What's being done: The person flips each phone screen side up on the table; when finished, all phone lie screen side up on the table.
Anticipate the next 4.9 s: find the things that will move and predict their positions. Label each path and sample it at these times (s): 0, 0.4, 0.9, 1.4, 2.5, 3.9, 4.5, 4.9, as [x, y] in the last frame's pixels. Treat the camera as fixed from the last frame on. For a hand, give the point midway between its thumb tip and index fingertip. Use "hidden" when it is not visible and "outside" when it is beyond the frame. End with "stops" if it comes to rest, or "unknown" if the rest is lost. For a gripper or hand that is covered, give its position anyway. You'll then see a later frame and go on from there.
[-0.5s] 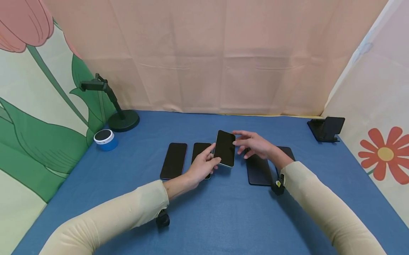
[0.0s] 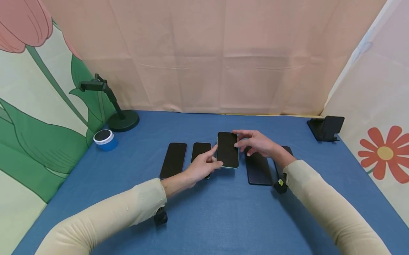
smartphone with pale green edge: [228, 149] [227, 156] [226, 158] [226, 160] [226, 163] [225, 162] [226, 162] [225, 155]
left hand: [217, 153] [217, 158] [217, 160] [217, 162] [219, 168] stops
right hand: [230, 138] [229, 144] [227, 147] stops

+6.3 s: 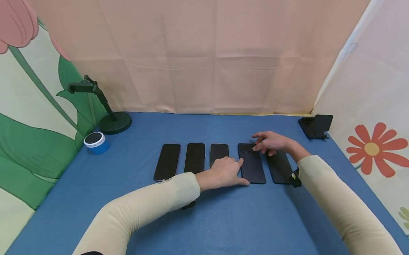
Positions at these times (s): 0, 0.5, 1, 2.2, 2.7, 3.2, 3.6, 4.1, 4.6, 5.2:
large dark navy smartphone: [252, 163] [252, 163] [252, 163] [250, 161] [250, 159] [250, 156] [249, 156] [249, 156] [248, 154] [242, 156]
left hand: [243, 171] [244, 172] [244, 172] [243, 172] [248, 170] [258, 167] [259, 166] [258, 164] [255, 162] [238, 155]

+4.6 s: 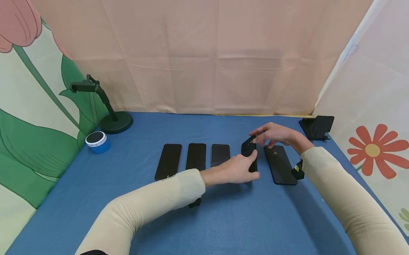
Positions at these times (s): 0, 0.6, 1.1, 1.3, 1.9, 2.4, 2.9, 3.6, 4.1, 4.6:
large dark navy smartphone: [249, 154] [244, 156] [245, 154] [247, 151] [250, 152] [247, 158] [247, 160] stops
left hand: [256, 162] [239, 155] [235, 153] [236, 153] [239, 155] [238, 161] [238, 163] [238, 163] [240, 170] [239, 172]
right hand: [249, 138] [249, 137] [251, 140] [250, 138] [249, 139] [247, 146] stops

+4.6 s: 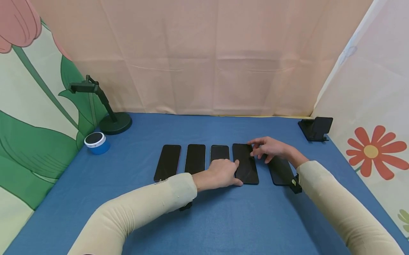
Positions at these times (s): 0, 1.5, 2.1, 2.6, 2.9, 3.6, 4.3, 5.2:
large dark navy smartphone: [245, 164] [247, 164] [248, 164] [245, 155] stops
black smartphone with small rear camera: [280, 170] [280, 170] [280, 170] [280, 170] [280, 170] [280, 170] [280, 164] [278, 162]
left hand: [238, 173] [238, 172] [238, 173] [238, 172] [249, 170] [272, 175] [272, 174] [270, 173]
right hand: [246, 148] [246, 148] [246, 148] [246, 148] [257, 143] [275, 144] stops

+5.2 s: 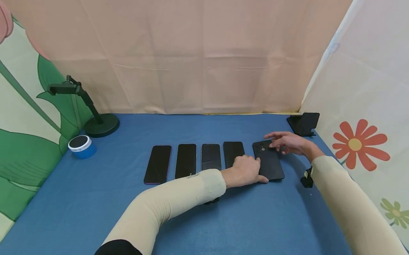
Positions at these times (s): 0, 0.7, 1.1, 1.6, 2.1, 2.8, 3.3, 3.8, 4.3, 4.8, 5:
black smartphone with small rear camera: [268, 159] [268, 160] [268, 158] [266, 154] [267, 152] [262, 147] [259, 151] [258, 150] [263, 151] [264, 157] [264, 157]
left hand: [261, 170] [261, 171] [261, 170] [275, 164] [278, 162] [264, 155] [250, 149] [249, 150] [253, 152] [255, 158] [255, 160]
right hand: [265, 141] [266, 143] [267, 142] [264, 141] [264, 139] [262, 133] [265, 137] [259, 138] [261, 139] [260, 146] [260, 146]

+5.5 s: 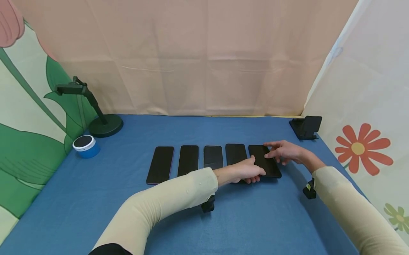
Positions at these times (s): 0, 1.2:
left hand: [256, 164] [258, 174]

